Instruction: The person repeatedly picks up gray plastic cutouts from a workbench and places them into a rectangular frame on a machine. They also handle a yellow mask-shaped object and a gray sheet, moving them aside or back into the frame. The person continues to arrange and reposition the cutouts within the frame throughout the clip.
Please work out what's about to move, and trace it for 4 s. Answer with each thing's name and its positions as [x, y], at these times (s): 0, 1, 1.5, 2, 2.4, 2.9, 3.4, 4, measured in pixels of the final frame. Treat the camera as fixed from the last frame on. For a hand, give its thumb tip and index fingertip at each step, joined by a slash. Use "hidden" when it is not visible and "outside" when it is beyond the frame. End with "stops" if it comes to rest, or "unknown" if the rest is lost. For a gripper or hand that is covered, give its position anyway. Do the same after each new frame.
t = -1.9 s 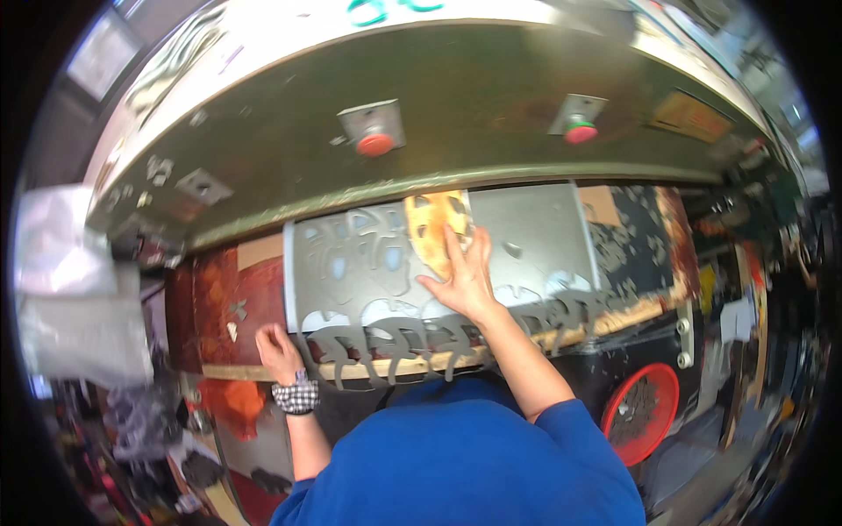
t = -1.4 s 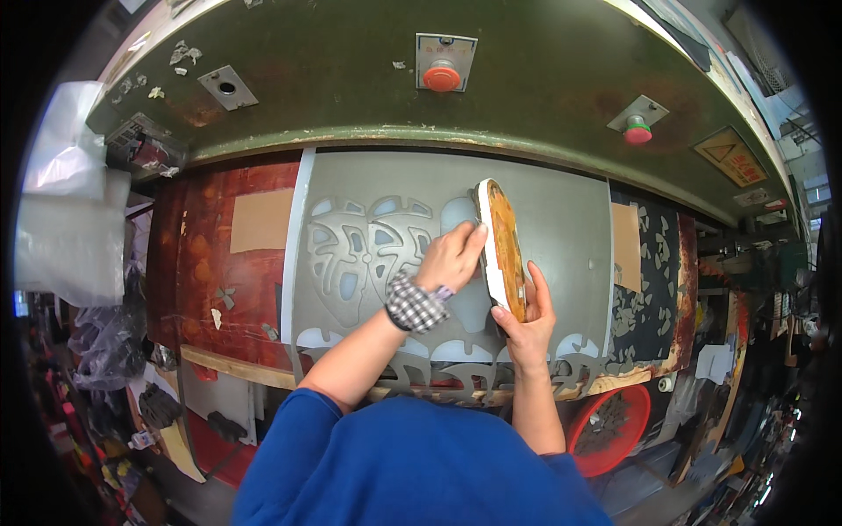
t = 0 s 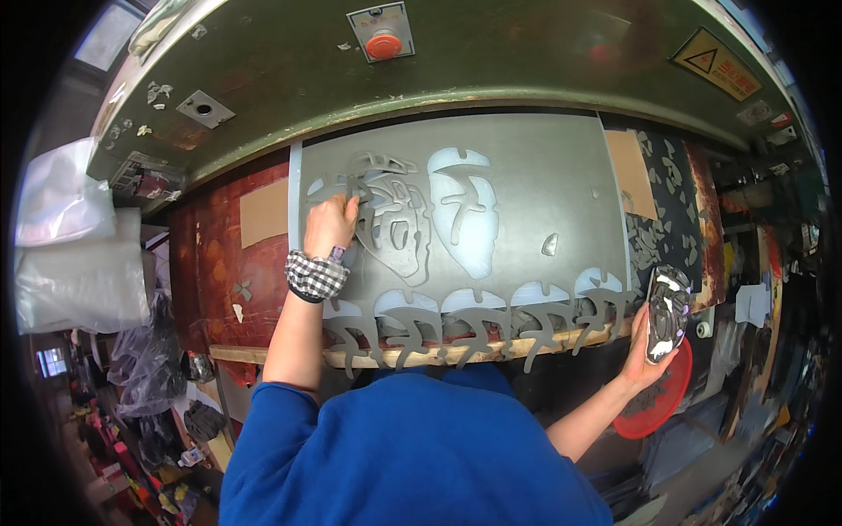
yellow mask-shaped cutting die: hidden [536, 196] [523, 154] [523, 154] [523, 154] [523, 154] [538, 210] [662, 234]
large gray sheet: [460, 230] [460, 230] [459, 209] [439, 215] [451, 188] [456, 206] [469, 244] [469, 244]
red-brown sliding press table with cutting board: [447, 243] [447, 243] [457, 220] [444, 229] [452, 206] [453, 217] [459, 246] [459, 246]
gray cutout: [375, 210] [387, 189] stops
left hand: [359, 200]/[348, 219] [388, 270]/[396, 257] [309, 261]/[298, 241] [288, 210]/[285, 212] [290, 213]/[293, 219] [283, 268]/[297, 279] [290, 281]/[281, 272] [497, 236]/[509, 247]

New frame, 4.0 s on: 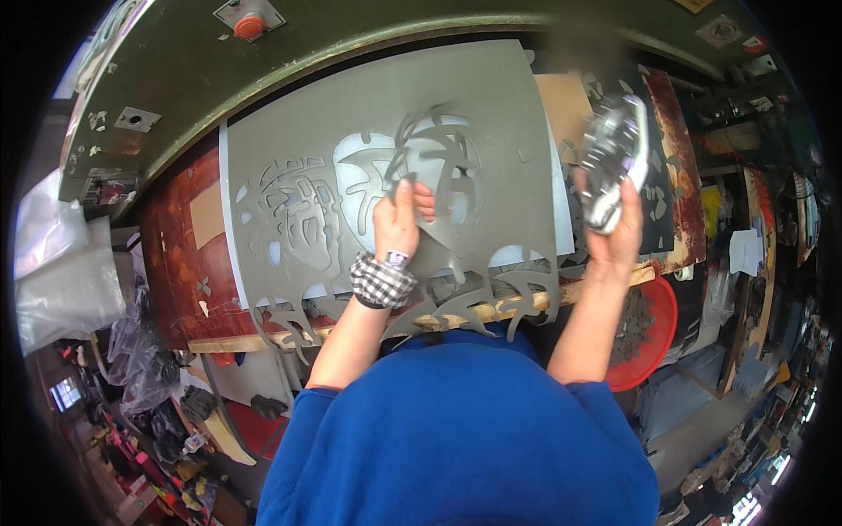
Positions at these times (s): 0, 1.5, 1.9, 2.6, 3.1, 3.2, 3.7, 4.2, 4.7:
yellow mask-shaped cutting die: [613, 163] [644, 221] [646, 215] [585, 165] [514, 140] [514, 135] [484, 85] stops
large gray sheet: [392, 191] [392, 191] [392, 191] [392, 191] [394, 194] [396, 200] [383, 197] [376, 170] [382, 189]
gray cutout: [428, 171] [325, 195] [259, 143] [296, 200] [307, 203] stops
left hand: [405, 178]/[427, 188] [292, 217]/[273, 201] [230, 183]/[218, 158] [300, 231]/[283, 208] [252, 285]/[234, 271] [250, 293]/[233, 284] [240, 223]/[229, 221] [233, 208]/[225, 208] [216, 256]/[230, 263]
right hand: [625, 179]/[617, 156] [598, 267]/[607, 245] [612, 237]/[644, 225] [554, 229]/[606, 184] [508, 209]/[550, 161] [515, 202]/[555, 158] [509, 22]/[583, 14] [532, 122]/[569, 106] [542, 201]/[544, 215]

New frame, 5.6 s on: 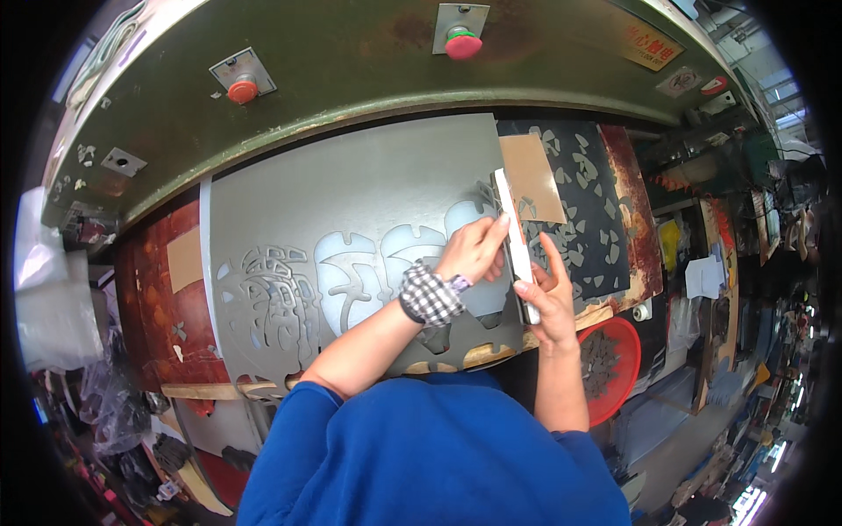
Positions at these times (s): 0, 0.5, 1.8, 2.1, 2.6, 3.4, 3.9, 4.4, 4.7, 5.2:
yellow mask-shaped cutting die: [514, 245] [616, 273] [603, 297] stops
large gray sheet: [362, 243] [362, 243] [337, 268] [337, 268] [341, 265] [328, 268] [337, 266] [342, 264] [361, 248] [351, 268]
stack of gray cutouts: [276, 296] [276, 296] [276, 296] [276, 296] [257, 283] [236, 316] [162, 273] [89, 315] [175, 328] [174, 329]
gray cutout: [495, 217] [176, 236] [153, 226] [244, 281] [265, 272] hidden hidden hidden hidden hidden
left hand: [501, 216]/[502, 241] [178, 186]/[205, 201] [113, 228]/[141, 210] [282, 339]/[287, 317] [284, 288]/[285, 280] [265, 366]/[279, 354] [119, 275]/[137, 260] [100, 310]/[93, 304] [214, 334]/[205, 312] [243, 360]/[237, 351]
right hand: [515, 285]/[539, 238] [606, 294]/[621, 278] [353, 384]/[355, 373] [342, 367]/[337, 366] [353, 356]/[347, 357] [298, 374]/[295, 371] [309, 382]/[312, 379] [421, 330]/[417, 325] [472, 309]/[470, 303] [552, 303]/[551, 302]

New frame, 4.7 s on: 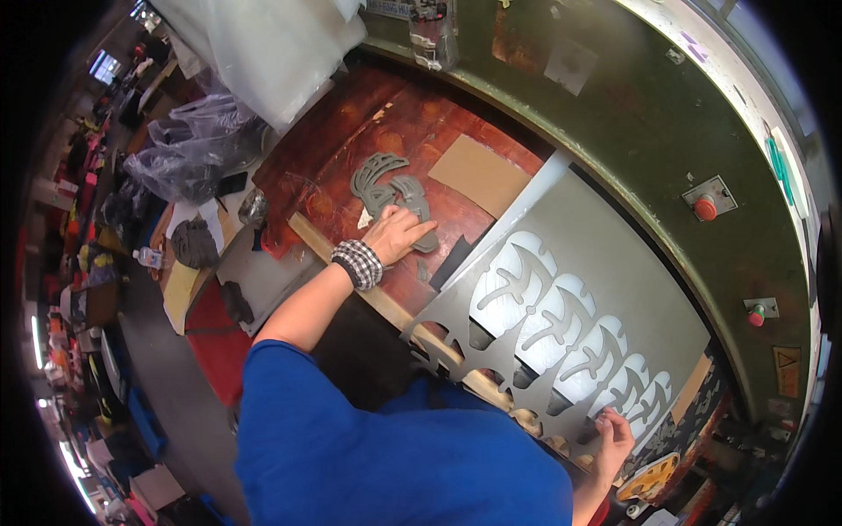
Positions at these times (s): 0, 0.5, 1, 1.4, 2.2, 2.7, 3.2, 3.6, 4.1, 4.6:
yellow mask-shaped cutting die: [649, 477] [649, 477] [652, 475] [658, 478] [653, 481] [564, 243] [605, 213] stops
large gray sheet: [572, 316] [571, 329] [556, 307] [547, 296] [573, 325] [595, 318] [591, 315] [601, 299] [597, 300] [586, 320]
red-brown sliding press table with cutting board: [539, 296] [539, 296] [539, 296] [539, 296] [539, 296] [539, 296] [542, 309] [548, 299] [555, 287] [555, 302]
left hand: [410, 241]/[433, 221] [434, 297]/[433, 284] [446, 211]/[441, 205] [434, 210]/[427, 195] [460, 246]/[459, 230] [482, 271]/[480, 253] [478, 237]/[484, 222] [499, 214]/[494, 217] [489, 215]/[483, 221] [511, 232]/[512, 219]
right hand: [606, 424]/[607, 419] [622, 456]/[618, 455] [619, 470]/[639, 482] [624, 472]/[652, 483] [643, 501]/[648, 467] [514, 282]/[569, 253] [677, 324]/[702, 331] [748, 325]/[759, 364] [681, 378]/[682, 385] [667, 339]/[681, 336]

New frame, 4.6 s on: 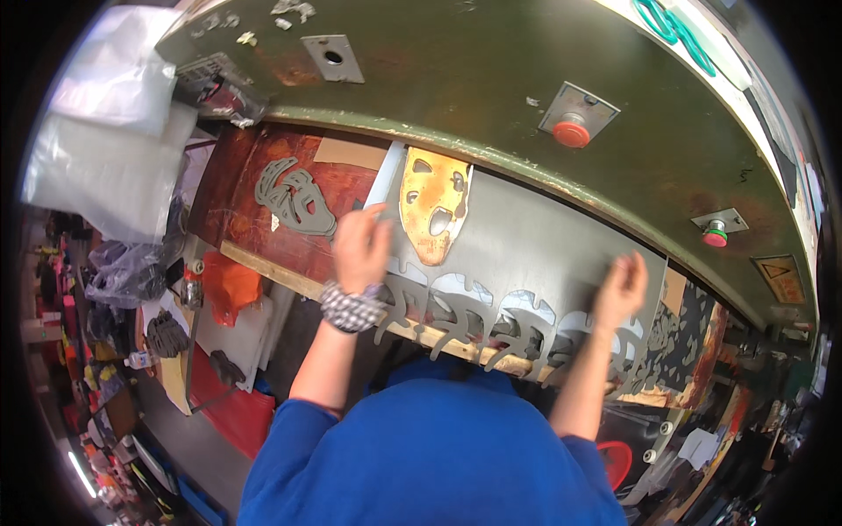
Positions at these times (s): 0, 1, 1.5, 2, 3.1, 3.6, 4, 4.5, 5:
yellow mask-shaped cutting die: [434, 201] [425, 247] [461, 246] [519, 275] [494, 222] [509, 221] [510, 218] [504, 215] [497, 231]
gray cutout: hidden hidden [423, 264] [411, 248] [419, 211] [421, 208] [422, 208] [379, 196] [304, 219]
left hand: [390, 228]/[386, 214] [381, 315]/[378, 310] [408, 235]/[403, 242] [388, 237]/[380, 242] [395, 200]/[395, 199] [403, 175]/[403, 177] [402, 172]/[403, 177] [354, 186]/[350, 170] [285, 225]/[265, 225]
right hand: [614, 266]/[630, 257] [399, 302]/[429, 254] [465, 305]/[507, 244] [518, 336]/[560, 289] [479, 269]/[509, 238] [497, 268]/[541, 226] [502, 270]/[542, 235] [494, 266]/[520, 224] [491, 289]/[516, 244]

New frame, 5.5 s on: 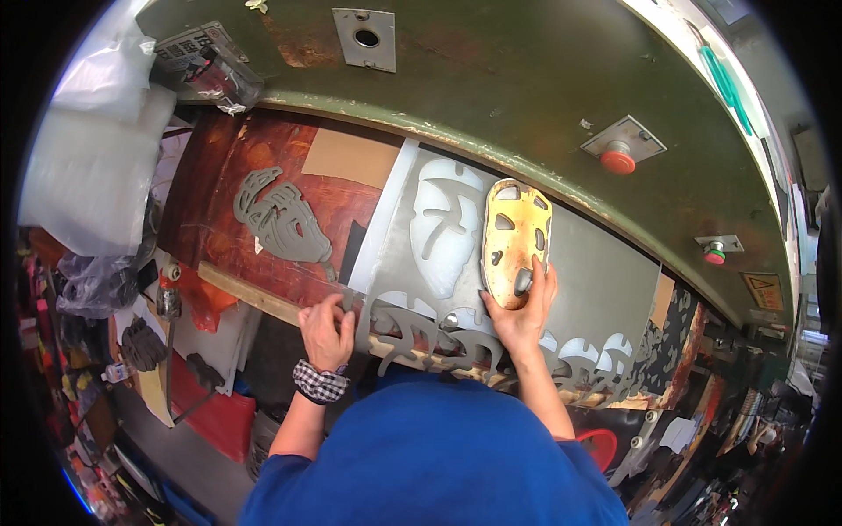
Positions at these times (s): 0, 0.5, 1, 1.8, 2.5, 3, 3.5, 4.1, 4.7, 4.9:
yellow mask-shaped cutting die: [516, 242] [518, 224] [518, 224] [518, 224] [546, 253] [618, 289] [658, 359] [565, 242] [583, 206] [583, 206]
large gray sheet: [513, 276] [516, 275] [485, 250] [506, 238] [500, 263] stops
red-brown sliding press table with cutting board: [474, 263] [485, 259] [499, 259] [565, 289] [502, 261] [502, 261] [502, 261] [502, 261] [510, 230] [520, 219]
gray cutout: hidden hidden hidden hidden [528, 229] [310, 205] [303, 227] [312, 217] [323, 184] [337, 154]
left hand: [346, 308]/[340, 293] [371, 243]/[367, 243] [352, 196]/[350, 192] [326, 193]/[321, 179] [534, 230]/[523, 239] [283, 189]/[300, 192] [272, 205]/[284, 213] [288, 190]/[295, 186] [319, 189]/[313, 182] [332, 157]/[322, 149]
right hand: [488, 295]/[538, 253] [695, 248]/[721, 266] [664, 264]/[697, 283] [551, 261]/[588, 248] [540, 308]/[573, 263] [606, 338]/[634, 309] [663, 392]/[656, 358] [542, 298]/[585, 265] [651, 228]/[681, 230] [706, 204]/[733, 238]

